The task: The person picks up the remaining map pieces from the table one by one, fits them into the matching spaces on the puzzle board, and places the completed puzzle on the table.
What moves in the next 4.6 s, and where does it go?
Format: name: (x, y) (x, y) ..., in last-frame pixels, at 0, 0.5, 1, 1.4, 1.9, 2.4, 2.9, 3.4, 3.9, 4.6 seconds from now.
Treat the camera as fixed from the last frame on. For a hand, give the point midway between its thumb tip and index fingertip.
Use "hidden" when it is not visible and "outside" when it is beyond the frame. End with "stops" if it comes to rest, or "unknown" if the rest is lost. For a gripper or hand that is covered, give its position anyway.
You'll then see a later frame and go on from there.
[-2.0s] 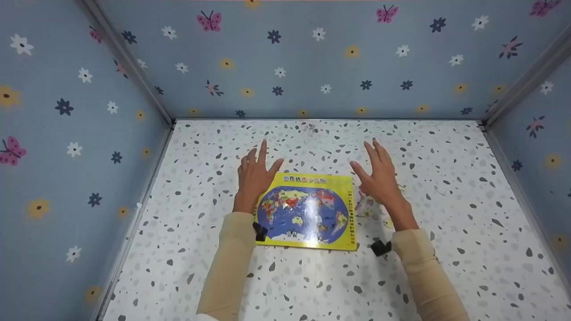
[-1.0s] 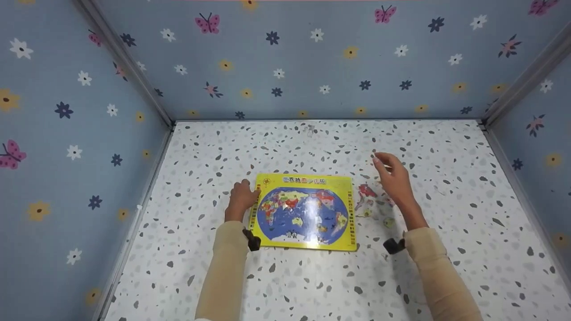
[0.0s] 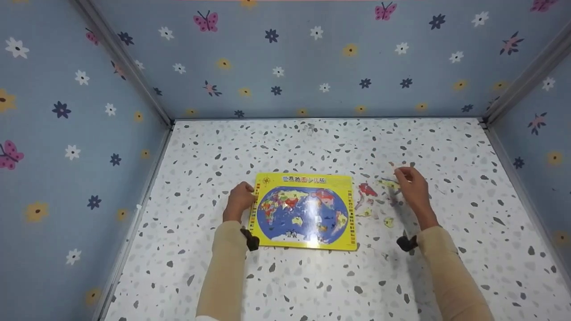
large yellow-green map piece: (390, 185) (390, 186) (391, 185) (393, 185) (391, 184) (388, 177) (374, 170) (364, 169) (349, 169) (331, 177)
right hand: (391, 166) (393, 179) (391, 182) (392, 181) (394, 180) (392, 173) (379, 167) (367, 165) (350, 164) (334, 170)

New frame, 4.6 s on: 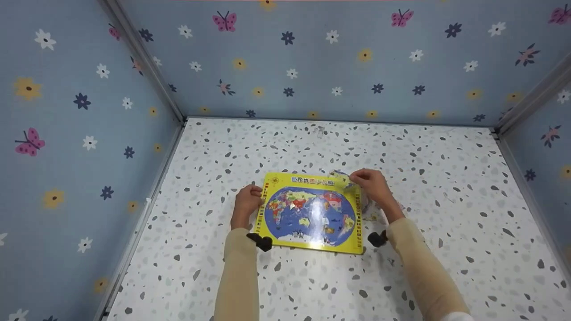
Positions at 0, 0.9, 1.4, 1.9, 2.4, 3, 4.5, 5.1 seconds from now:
large yellow-green map piece: (341, 179) (320, 185) (312, 188) (308, 188) (304, 190) (301, 193) stops
right hand: (344, 173) (322, 182) (315, 184) (310, 184) (306, 185) (303, 185) (285, 202) (283, 203)

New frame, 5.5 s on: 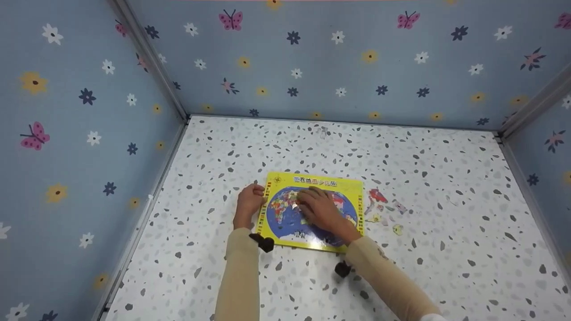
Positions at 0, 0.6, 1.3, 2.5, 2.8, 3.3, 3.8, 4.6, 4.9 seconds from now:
right hand: (292, 196) (307, 198) (305, 203) (286, 203) (284, 203) (286, 199) (310, 191) (309, 202) (308, 201)

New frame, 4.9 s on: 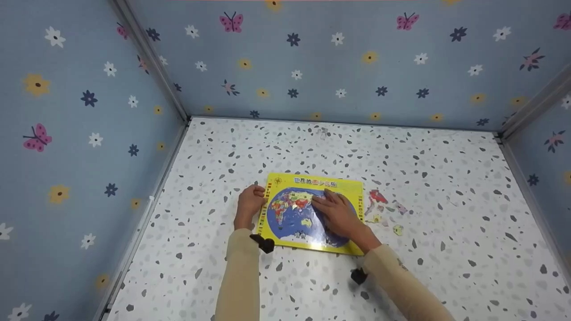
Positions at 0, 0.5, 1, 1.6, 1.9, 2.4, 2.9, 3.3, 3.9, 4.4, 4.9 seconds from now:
right hand: (308, 202) (308, 203) (307, 202) (309, 202) (314, 203) (332, 199) (350, 198) (365, 200) (381, 206) (388, 214) (387, 214)

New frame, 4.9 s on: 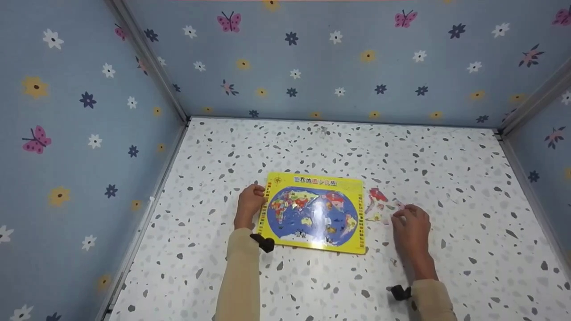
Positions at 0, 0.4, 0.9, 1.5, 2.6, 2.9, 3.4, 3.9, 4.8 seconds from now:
small pinkish map piece: (393, 218) (393, 217) (393, 217) (393, 217) (385, 204) (380, 201) (364, 195) (349, 190) (326, 189)
right hand: (388, 212) (387, 212) (386, 212) (386, 212) (381, 198) (376, 195) (360, 189) (344, 185) (322, 184)

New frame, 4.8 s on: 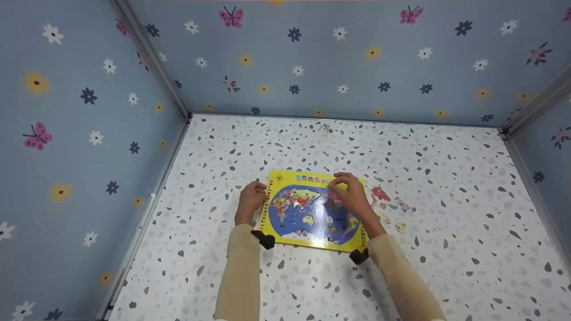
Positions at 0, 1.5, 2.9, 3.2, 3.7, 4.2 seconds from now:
small pinkish map piece: (328, 187) (304, 198) (303, 201) hidden hidden hidden
right hand: (324, 182) (299, 190) (298, 196) (303, 195) (315, 192) (332, 189)

